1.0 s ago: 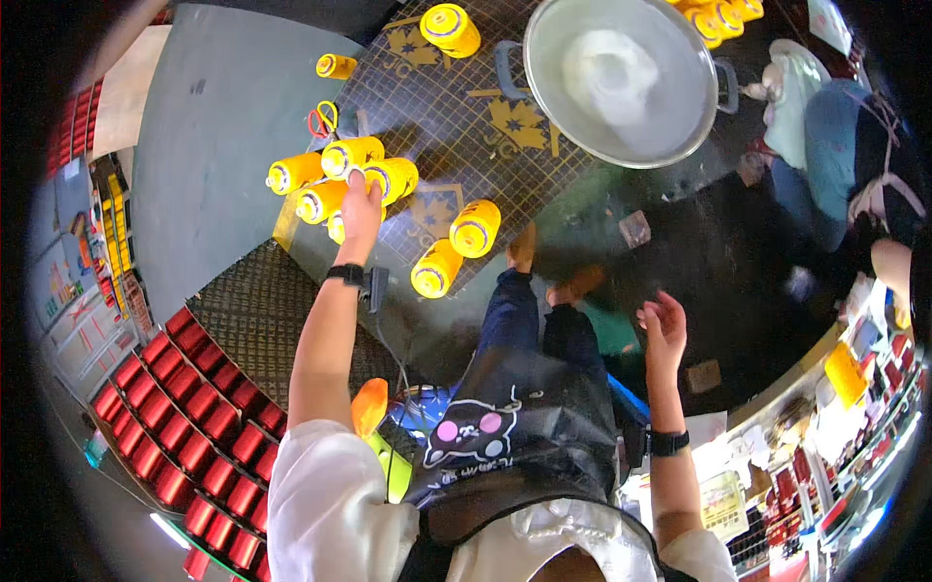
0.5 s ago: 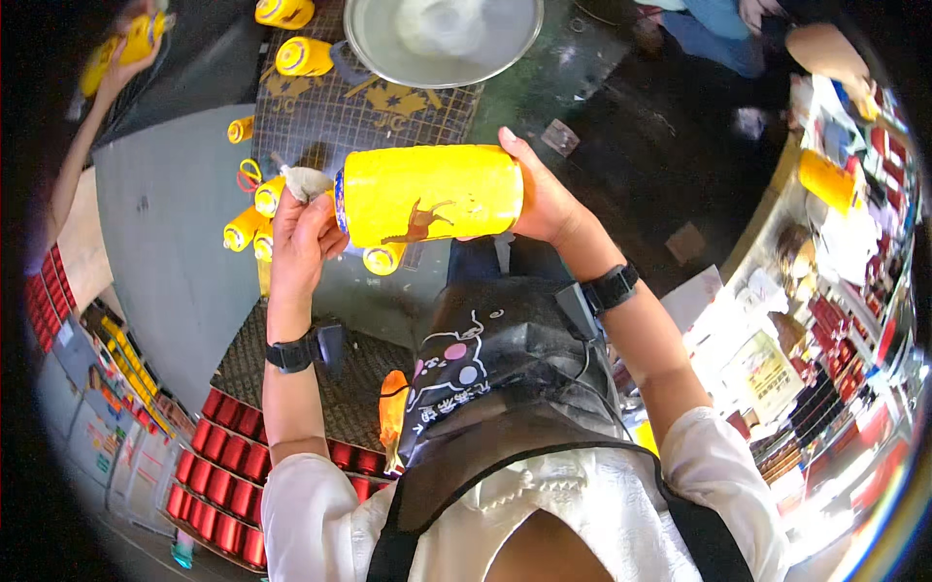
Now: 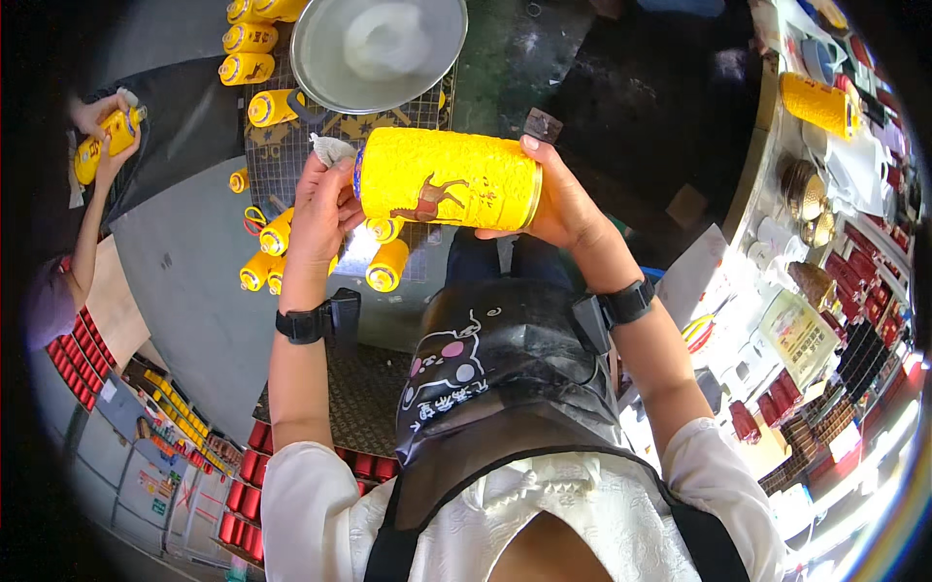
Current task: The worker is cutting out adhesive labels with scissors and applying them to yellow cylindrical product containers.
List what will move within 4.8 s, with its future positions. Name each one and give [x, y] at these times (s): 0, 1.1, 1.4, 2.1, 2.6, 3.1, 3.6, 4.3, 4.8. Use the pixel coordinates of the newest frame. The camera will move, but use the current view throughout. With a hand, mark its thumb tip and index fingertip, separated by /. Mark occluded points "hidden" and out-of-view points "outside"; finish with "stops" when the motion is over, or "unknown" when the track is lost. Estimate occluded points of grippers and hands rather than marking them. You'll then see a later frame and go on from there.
yellow bottle with horse picture: [449, 179] [326, 188] [315, 185] [274, 216] [269, 221] [269, 221] [269, 221] [269, 221] hidden
yellow bottle with horse picture: [280, 231] [280, 231] [280, 231] [280, 231] [280, 231] [267, 251] [282, 257] [301, 236] [305, 232]
small grey-white cloth: [332, 150] [330, 182] [325, 171] [283, 205] [254, 252] [244, 279] [235, 304] [237, 244] [235, 235]
left hand: [342, 162]/[349, 151] [360, 192]/[345, 188] [347, 174]/[337, 169] [299, 208]/[291, 207] [270, 234]/[263, 248] [253, 268]/[251, 277] [241, 301]/[243, 300] [246, 252]/[241, 232] [246, 241]/[244, 221]
right hand: [530, 131]/[475, 151] [510, 187]/[497, 193] [497, 196]/[493, 204] [478, 214]/[481, 217] [472, 219]/[475, 224] [457, 216]/[460, 219] [308, 202]/[319, 218] [336, 256]/[287, 207] [345, 255]/[304, 205]

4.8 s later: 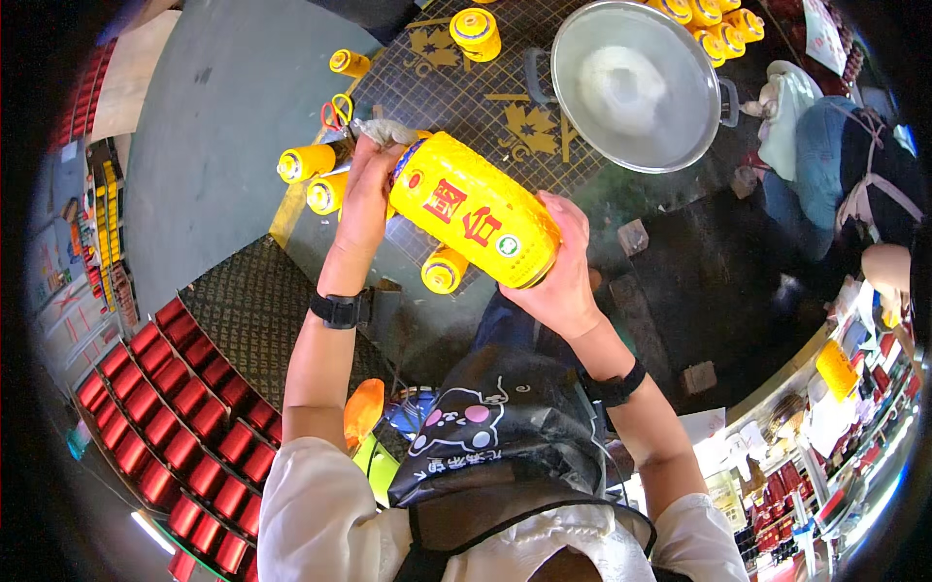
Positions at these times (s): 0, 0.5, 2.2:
yellow bottle with horse picture: [473, 208] [484, 216] [540, 228]
left hand: [394, 152]/[407, 126] [406, 154]/[417, 127] [394, 136]/[381, 131]
right hand: [504, 271]/[551, 205] [504, 274]/[556, 230] [593, 258]/[552, 242]

